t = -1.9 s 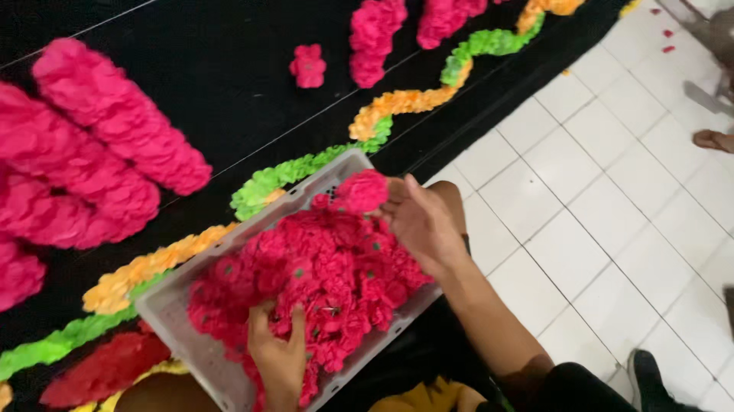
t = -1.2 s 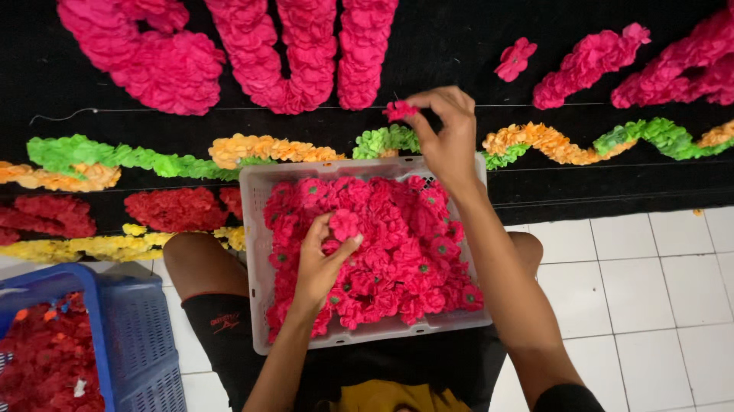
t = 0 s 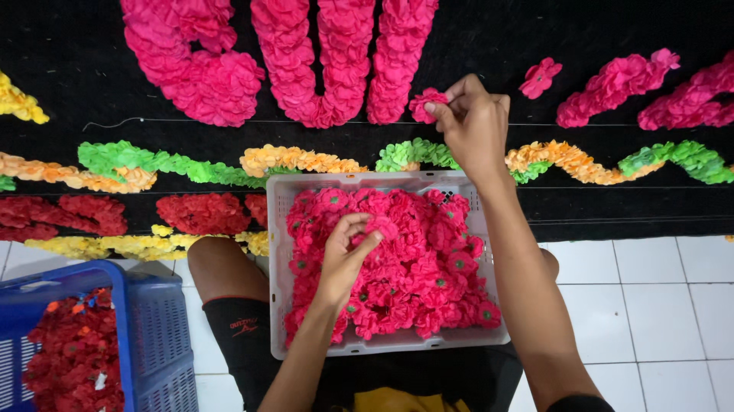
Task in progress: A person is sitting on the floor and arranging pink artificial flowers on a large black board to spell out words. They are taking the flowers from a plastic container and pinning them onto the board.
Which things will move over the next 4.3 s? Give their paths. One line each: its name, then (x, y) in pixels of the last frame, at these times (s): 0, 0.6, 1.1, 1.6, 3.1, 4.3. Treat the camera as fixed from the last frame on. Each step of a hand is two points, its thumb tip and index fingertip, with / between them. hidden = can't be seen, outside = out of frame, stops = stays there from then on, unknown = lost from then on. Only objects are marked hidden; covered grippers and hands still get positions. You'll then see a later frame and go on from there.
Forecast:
pink artificial flower: (381, 231) (447, 168) (450, 157) (425, 116) hidden hidden
pink artificial flower: hidden hidden hidden (400, 193) (434, 102) (432, 97)
left hand: (382, 240)/(370, 222) (421, 177)/(424, 128) (422, 182)/(423, 127) (395, 180)/(405, 164) (404, 246)/(394, 227) (398, 230)/(398, 221)
right hand: (427, 111)/(445, 111) (444, 184)/(459, 176) (441, 169)/(452, 158) (426, 123)/(431, 115) (431, 104)/(436, 97) (640, 114)/(633, 109)

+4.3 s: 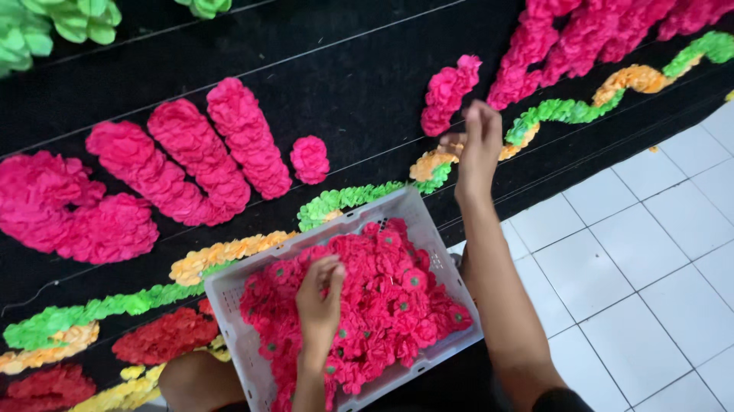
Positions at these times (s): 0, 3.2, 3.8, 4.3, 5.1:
bunch of pink artificial flowers: (448, 94) hidden (306, 253) (304, 236) (309, 233)
pink artificial flower: hidden hidden (328, 191) (306, 152) (305, 141)
right hand: (474, 109)/(473, 104) (357, 281)/(356, 280) (338, 193)/(338, 185) (319, 160)/(318, 155) (317, 233)/(318, 226)

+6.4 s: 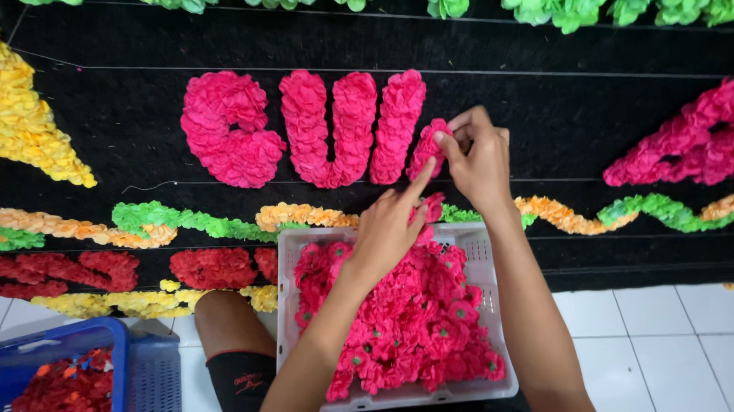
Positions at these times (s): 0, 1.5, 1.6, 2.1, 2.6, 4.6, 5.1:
bunch of pink artificial flowers: (427, 214) (396, 226) (399, 231) (414, 219) (402, 222) (387, 253) (374, 260)
left hand: (426, 216)/(435, 168) (406, 244)/(397, 219) (410, 244)/(401, 219) (421, 235)/(416, 211) (415, 228)/(409, 206) (400, 263)/(399, 241) (396, 268)/(391, 238)
right hand: (438, 144)/(453, 140) (447, 147)/(453, 140) (445, 136)/(456, 131) (444, 138)/(460, 150) (424, 227)/(432, 231) unknown

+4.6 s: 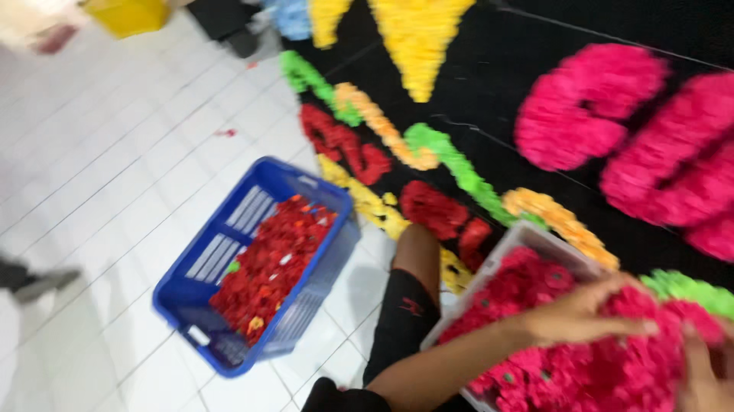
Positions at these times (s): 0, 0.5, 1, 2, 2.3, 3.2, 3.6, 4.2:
bunch of pink artificial flowers: (631, 311) (597, 305) (638, 326) outside (729, 265) (642, 302) (660, 310) hidden
pink artificial flower: hidden hidden hidden hidden hidden hidden (662, 308) (732, 345)
left hand: (648, 332)/(654, 310) (625, 333)/(635, 299) (659, 328)/(668, 322) outside outside (645, 313)/(643, 311) (645, 322)/(653, 280) (577, 389)/(590, 355)

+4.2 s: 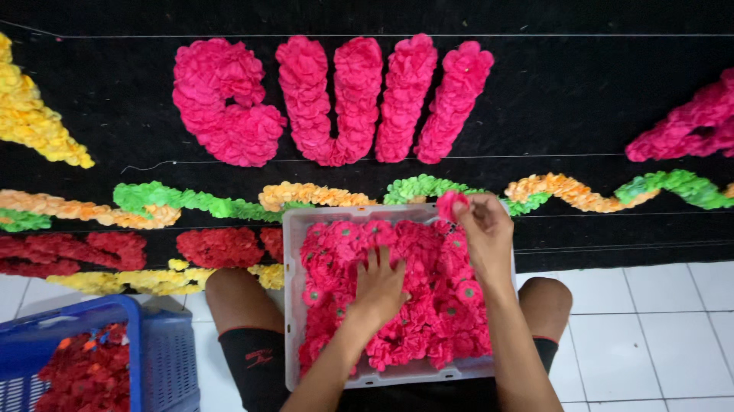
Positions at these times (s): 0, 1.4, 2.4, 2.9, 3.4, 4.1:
left hand: (412, 299)/(405, 267) (392, 239)/(387, 222) (378, 243)/(376, 229) (360, 258)/(363, 243) (383, 275)/(374, 257) (388, 274)/(396, 281)
right hand: (455, 211)/(461, 206) (429, 191)/(426, 180) (421, 221)/(418, 209) unknown

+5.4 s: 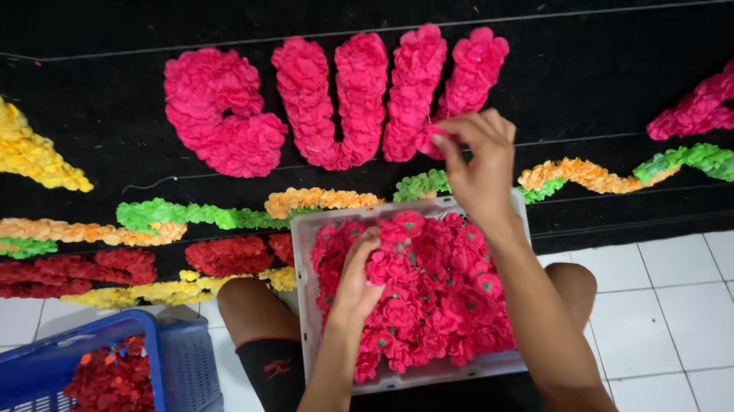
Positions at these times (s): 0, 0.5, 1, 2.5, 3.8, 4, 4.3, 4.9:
handful of pink artificial flowers: (392, 250) (400, 228) (417, 218) (395, 196) (398, 243) (393, 224) hidden hidden
pink artificial flower: hidden hidden hidden (436, 177) (427, 188) (450, 152) hidden hidden
left hand: (385, 247)/(387, 242) (400, 206)/(407, 198) (437, 225)/(435, 204) (425, 190)/(418, 168) (403, 194)/(429, 188) (384, 206)/(393, 201) (385, 232)/(391, 211) (345, 307)/(351, 295)
right hand: (430, 141)/(434, 138) (433, 212)/(433, 201) (481, 196)/(481, 195) (433, 195)/(439, 187) (426, 200)/(428, 185) (452, 167)/(459, 157) (425, 233)/(423, 232) (404, 378)/(401, 371)

